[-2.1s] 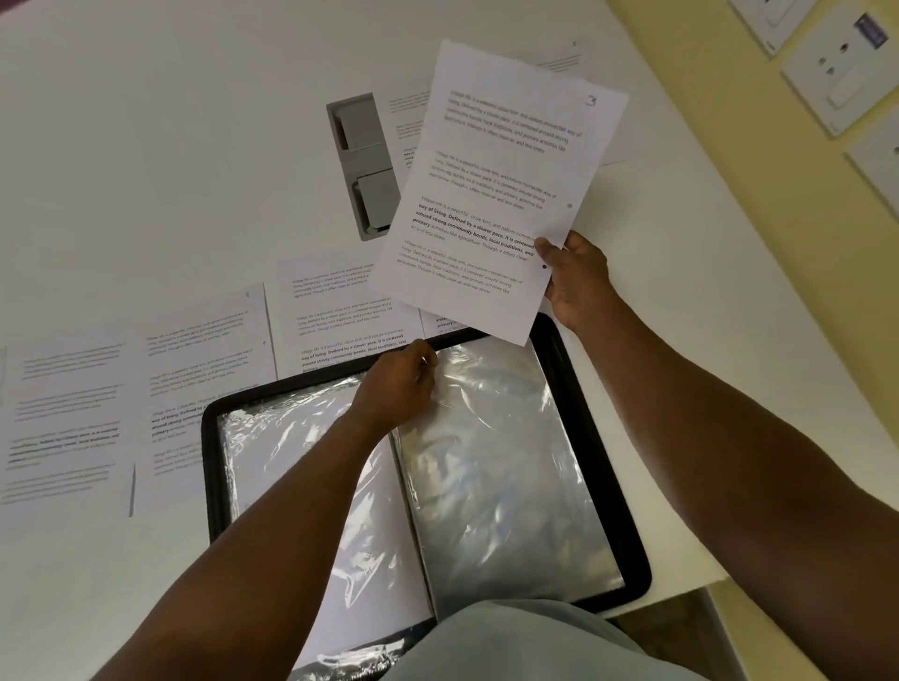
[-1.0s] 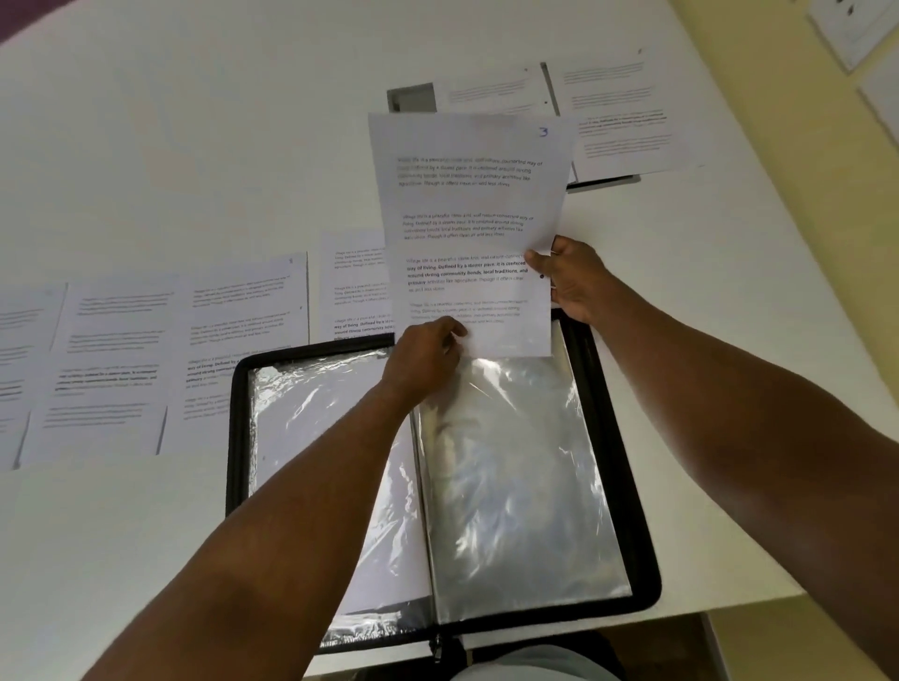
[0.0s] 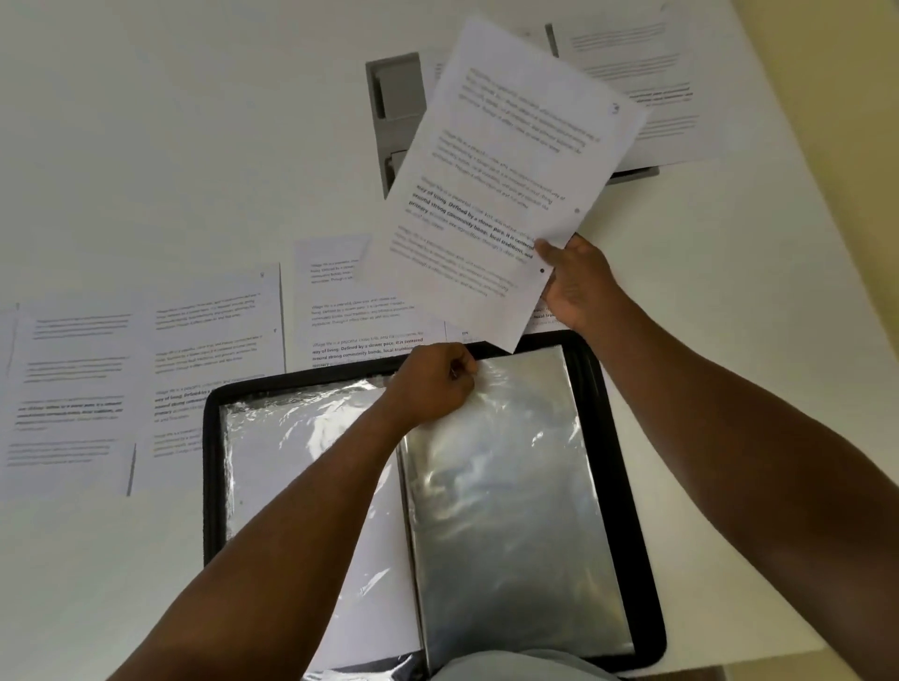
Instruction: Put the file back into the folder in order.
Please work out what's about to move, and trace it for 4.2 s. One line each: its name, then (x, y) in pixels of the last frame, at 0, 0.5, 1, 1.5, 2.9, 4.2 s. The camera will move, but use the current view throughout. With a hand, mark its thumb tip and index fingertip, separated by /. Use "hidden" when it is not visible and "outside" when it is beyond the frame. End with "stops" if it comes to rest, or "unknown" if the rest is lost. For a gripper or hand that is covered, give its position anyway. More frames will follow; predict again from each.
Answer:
printed sheet numbered 3: (499, 185) (482, 201) (497, 218) (498, 235) (488, 222) (476, 252)
left hand: (461, 377)/(472, 373) (470, 383)/(470, 379) (472, 377)/(471, 376) (467, 383)/(465, 362) (479, 386)/(488, 379) (444, 371)/(451, 363)
right hand: (531, 248)/(533, 233) (516, 266)/(516, 251) (535, 276)/(532, 260) (549, 267)/(548, 242) (522, 281)/(519, 266) (531, 276)/(521, 255)

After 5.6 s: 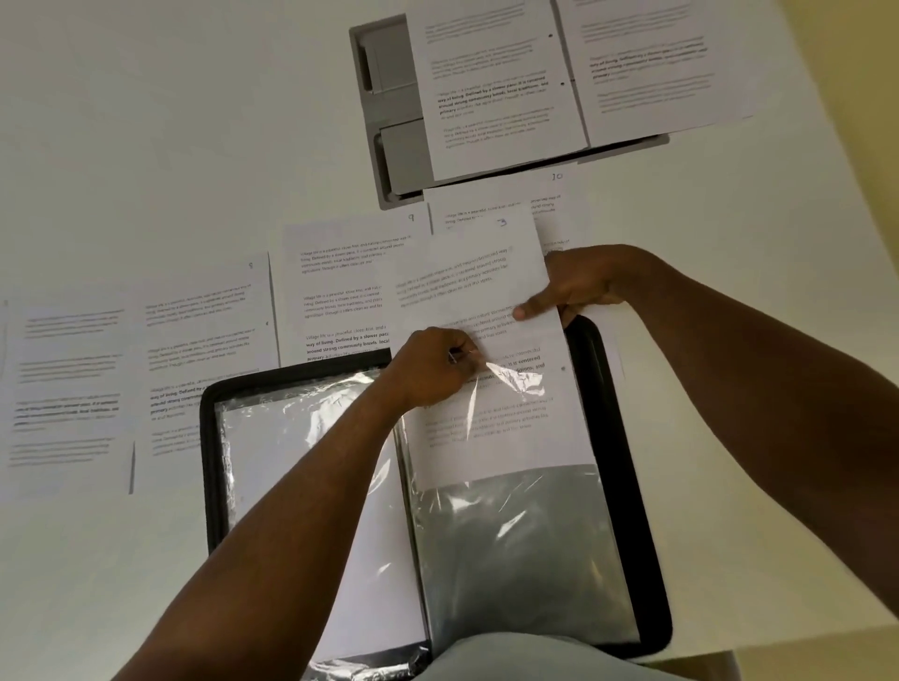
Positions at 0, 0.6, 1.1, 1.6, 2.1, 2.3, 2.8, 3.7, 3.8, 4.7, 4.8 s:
printed sheet numbered 3: (487, 351) (500, 460) (507, 478) (514, 522) (496, 557) (483, 568) (318, 639) (337, 545) (332, 546) hidden hidden
black zip folder with clear sleeves: (417, 503) (418, 497) (421, 485) (420, 471) (408, 456) (429, 451) (441, 442) (456, 446) (452, 451) (428, 449) (428, 449)
left hand: (479, 357)/(477, 362) (473, 362)/(476, 359) (474, 363)/(474, 362) (469, 371)/(470, 370) (436, 414)/(408, 366) (474, 453)/(445, 411) (261, 558)/(281, 514) (307, 496)/(286, 459) (315, 455)/(295, 421) (472, 118)/(417, 106) (479, 121)/(418, 105)
right hand: (518, 317)/(503, 299) (518, 345)/(523, 341) (514, 347)/(535, 353) (515, 380)/(519, 359) (516, 434)/(507, 433) (496, 413)/(476, 410) (261, 477)/(257, 503) (348, 512)/(345, 455) (362, 455)/(370, 408) (518, 134)/(549, 108) (517, 133)/(557, 101)

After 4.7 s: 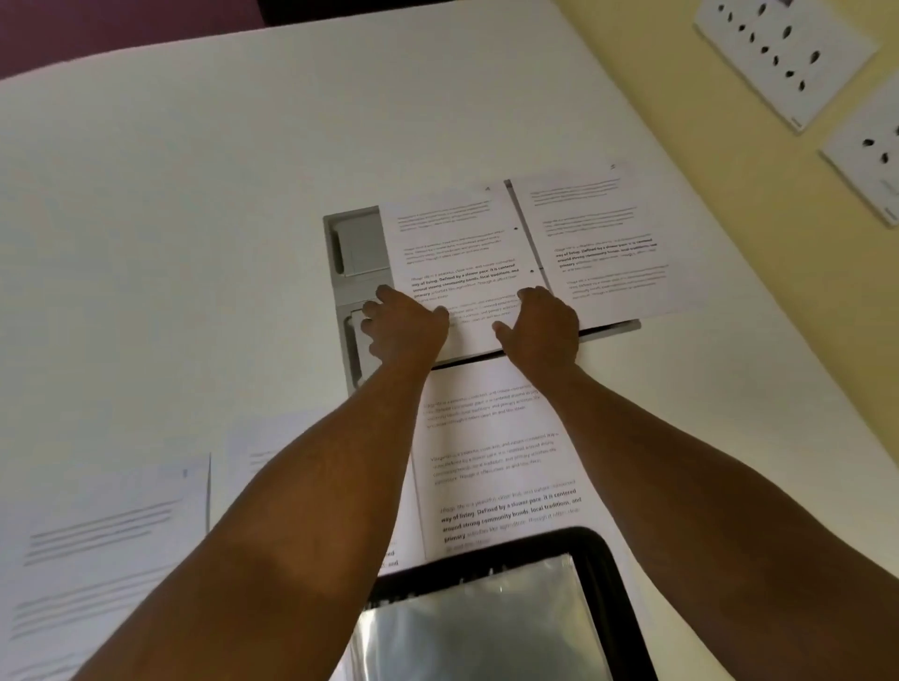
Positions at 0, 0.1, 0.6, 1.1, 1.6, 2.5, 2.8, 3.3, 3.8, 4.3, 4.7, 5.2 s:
printed sheet numbered 4: (458, 264) (458, 264) (465, 261) (466, 303) (512, 664) (612, 538) (611, 459) (604, 423) (579, 406) (502, 351) (437, 392) (470, 429)
black zip folder with clear sleeves: (471, 632) (471, 632) (471, 632) (471, 632) (471, 632) (471, 632) (471, 632) outside outside outside outside outside
left hand: (447, 308)/(389, 293) (453, 309)/(390, 291) (442, 300)/(418, 296) (386, 367)/(380, 338) outside outside/(404, 619) (422, 644)/(419, 610) (427, 632)/(436, 623) (442, 634)/(447, 620) (437, 648)/(442, 645) (451, 633)/(459, 614) (458, 646)/(451, 633)
right hand: (494, 320)/(522, 295) (492, 317)/(528, 287) (525, 296)/(541, 286) (534, 378)/(536, 359) (590, 612)/(579, 578) (686, 566)/(682, 550) (668, 495)/(665, 481) (656, 463)/(653, 450) (624, 447)/(620, 433) (545, 412)/(542, 395) (486, 446)/(484, 428) (530, 460)/(528, 453)

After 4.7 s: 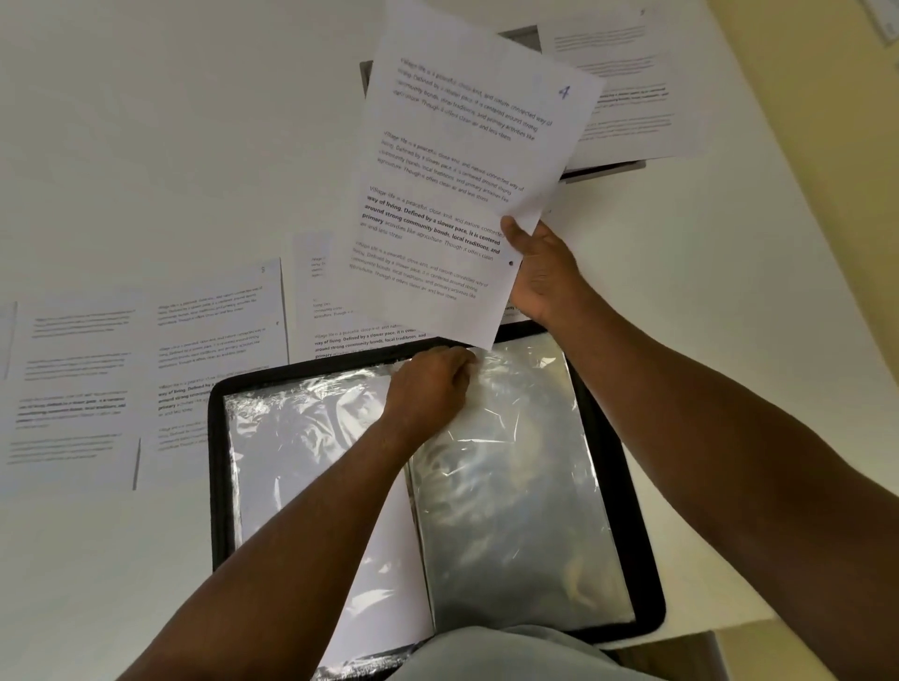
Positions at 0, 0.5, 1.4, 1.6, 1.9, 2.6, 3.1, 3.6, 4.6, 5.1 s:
printed sheet numbered 4: (461, 175) (485, 214) (475, 229) (475, 231) (484, 233) (470, 244) (455, 241) (465, 231) (470, 196) (491, 220)
left hand: (464, 361)/(471, 356) (469, 370)/(464, 366) (442, 364)/(443, 362) (440, 361)/(438, 357) (441, 356)/(439, 364) (465, 361)/(469, 353) (480, 346)/(481, 346) (477, 356)/(462, 342) (494, 353)/(498, 355) (492, 354)/(493, 349)
right hand: (497, 227)/(496, 216) (531, 245)/(530, 241) (529, 241)/(525, 232) (524, 244)/(522, 233) (528, 248)/(525, 238) (516, 248)/(517, 235) (505, 235)/(503, 218) (514, 233)/(511, 212) (511, 232)/(512, 218) (537, 252)/(535, 235)

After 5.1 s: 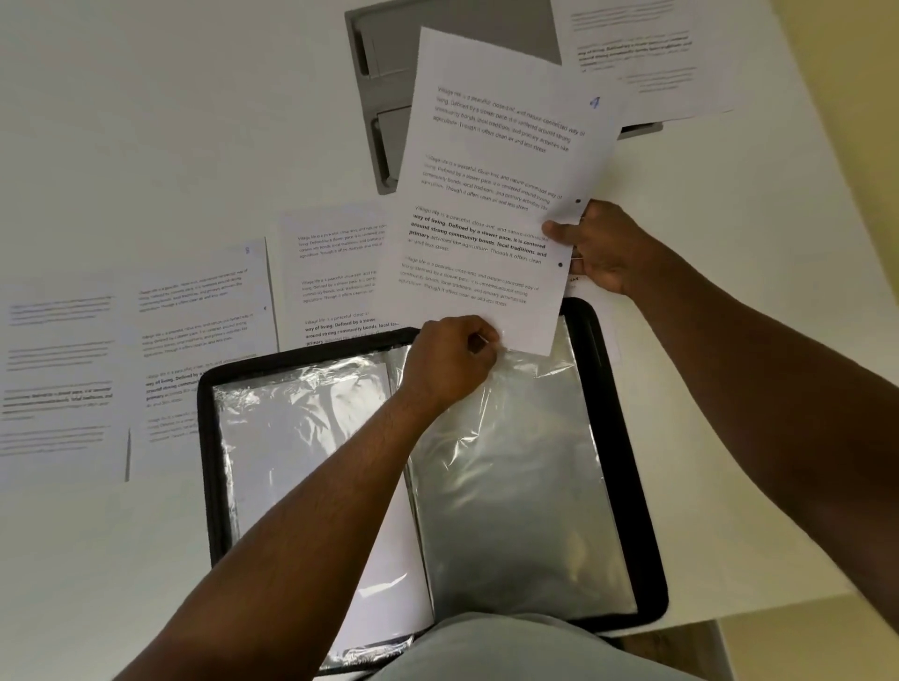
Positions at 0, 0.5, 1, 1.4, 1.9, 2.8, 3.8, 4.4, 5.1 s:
printed sheet numbered 4: (492, 194) (486, 211) (458, 259) (456, 249) (468, 259) (492, 390) (511, 486) (505, 466) (505, 466)
printed sheet numbered 5: (646, 49) (646, 49) (646, 49) (646, 49) (646, 49) (646, 49) (646, 49) (646, 49) (641, 22)
left hand: (493, 341)/(494, 336) (480, 352)/(482, 335) (486, 336)/(487, 331) (526, 350)/(517, 354) (550, 321)/(543, 332) (553, 333)/(540, 321) (484, 340)/(489, 328) (535, 186)/(522, 172) (609, 78)/(562, 54)
right hand: (542, 230)/(540, 210) (540, 229)/(539, 210) (516, 265)/(506, 245) (509, 251)/(501, 236) (507, 252)/(502, 240) (528, 312)/(532, 310) (506, 320)/(502, 326) (615, 163)/(613, 173) (686, 73)/(734, 65)

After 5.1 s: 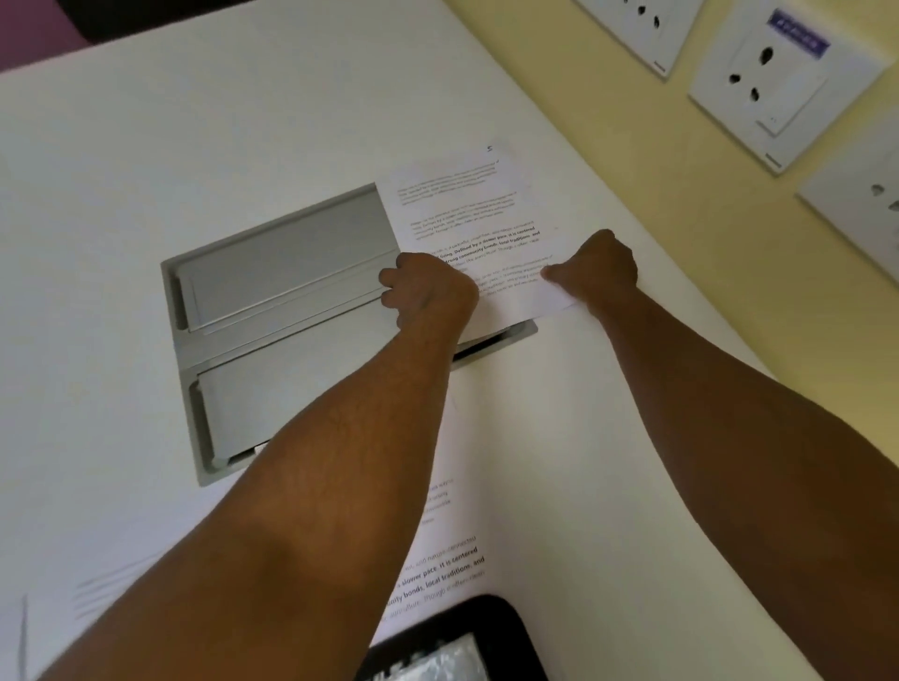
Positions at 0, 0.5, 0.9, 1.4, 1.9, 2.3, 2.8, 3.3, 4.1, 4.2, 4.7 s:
printed sheet numbered 5: (478, 236) (510, 168) (400, 401) outside outside outside outside outside outside outside hidden
black zip folder with clear sleeves: (449, 649) (449, 649) (449, 649) (449, 649) (449, 649) (449, 649) (449, 649) outside outside outside outside
left hand: (465, 286)/(408, 268) (453, 260)/(407, 257) (324, 475)/(323, 443) outside outside outside outside outside outside outside outside
right hand: (545, 266)/(592, 249) (607, 229)/(612, 226) (555, 458)/(558, 456) outside outside outside outside outside outside outside unknown

